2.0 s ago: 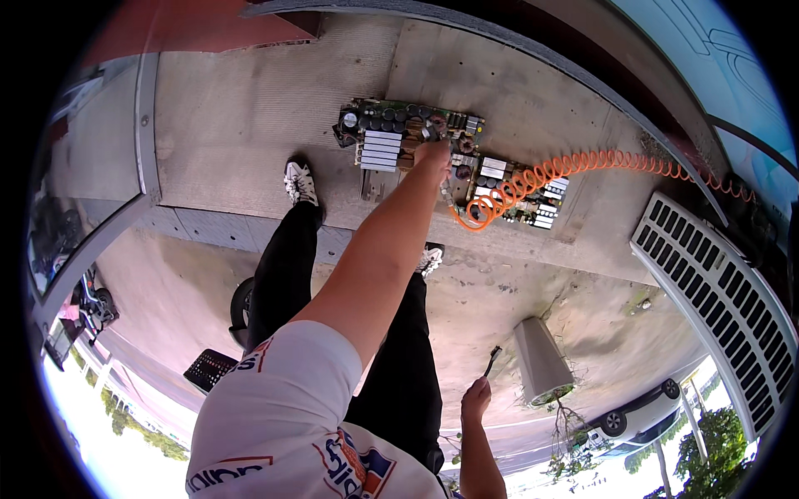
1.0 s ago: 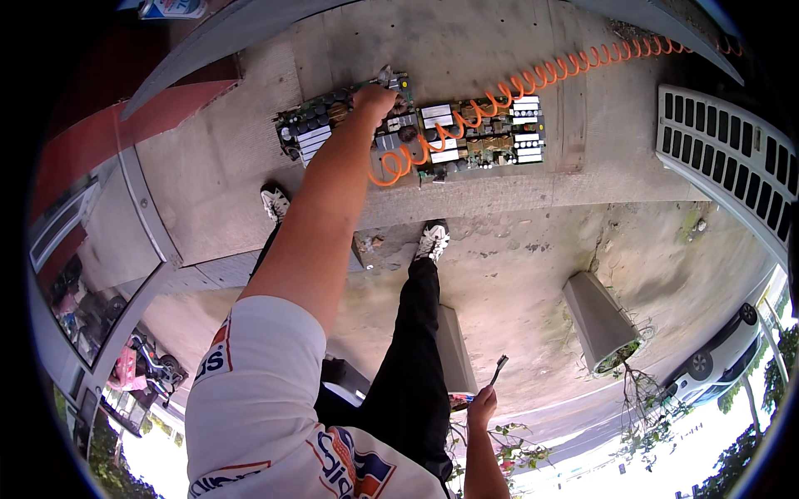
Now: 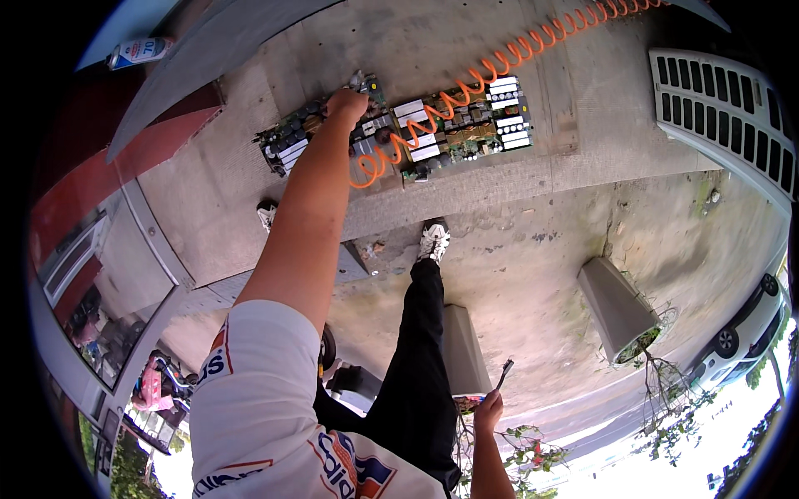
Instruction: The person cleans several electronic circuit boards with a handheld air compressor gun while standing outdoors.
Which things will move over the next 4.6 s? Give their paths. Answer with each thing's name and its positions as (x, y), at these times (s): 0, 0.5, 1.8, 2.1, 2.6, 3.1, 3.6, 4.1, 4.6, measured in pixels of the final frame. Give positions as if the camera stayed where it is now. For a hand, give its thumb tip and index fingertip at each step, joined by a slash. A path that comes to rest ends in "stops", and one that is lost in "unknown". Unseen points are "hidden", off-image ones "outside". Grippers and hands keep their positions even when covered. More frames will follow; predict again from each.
metal air blow gun: (356, 84) (361, 106) (351, 120) (367, 118) (372, 113) (378, 129) (384, 137) (378, 150) (370, 149)
orange coiled air hose: (481, 77) (478, 79) (476, 80) (481, 82) (481, 81) (481, 85) (483, 86) (484, 94) (483, 93)
left hand: (366, 97)/(360, 110) (370, 112)/(363, 125) (364, 133)/(357, 143) (378, 131)/(370, 144) (383, 127)/(371, 141) (384, 141)/(374, 155) (393, 150)/(382, 164) (387, 160)/(381, 174) (382, 160)/(377, 172)

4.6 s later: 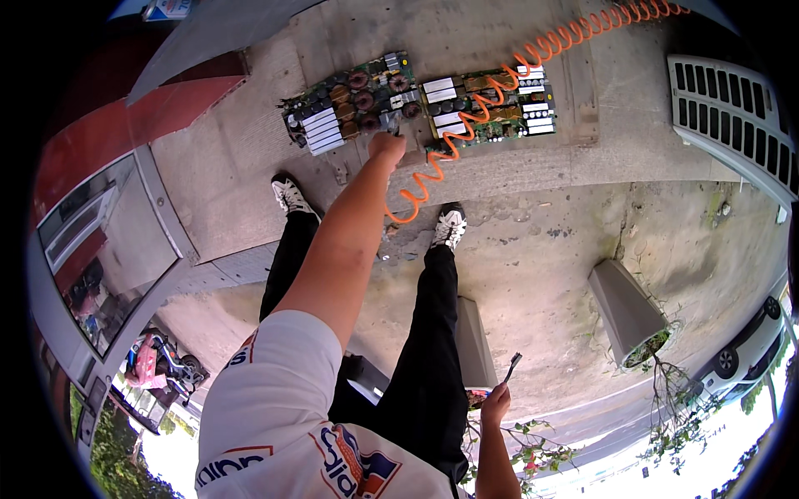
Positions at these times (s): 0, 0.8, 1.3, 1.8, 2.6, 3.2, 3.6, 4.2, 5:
metal air blow gun: (392, 125) (409, 120) (373, 124) (360, 132) (375, 116) (364, 116) (348, 113) (352, 111) (352, 86)
small dark brush: (512, 368) (515, 367) (513, 363) (517, 362) (519, 362) (518, 357) stops
left hand: (404, 136)/(397, 148) (418, 132)/(409, 142) (386, 129)/(382, 144) (376, 139)/(371, 149) (384, 122)/(383, 138) (375, 120)/(370, 136) (360, 118)/(357, 131) (367, 117)/(361, 131) (366, 94)/(361, 105)

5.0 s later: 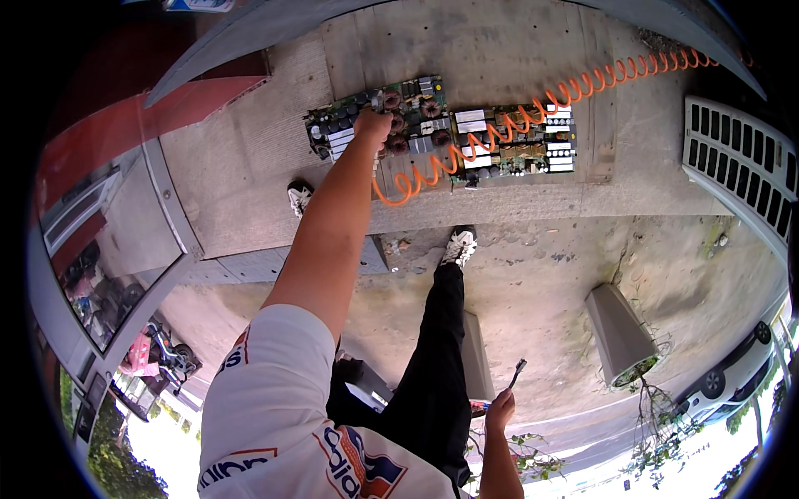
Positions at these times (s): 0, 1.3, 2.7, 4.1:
metal air blow gun: (377, 104) (389, 107) (397, 87) (379, 107)

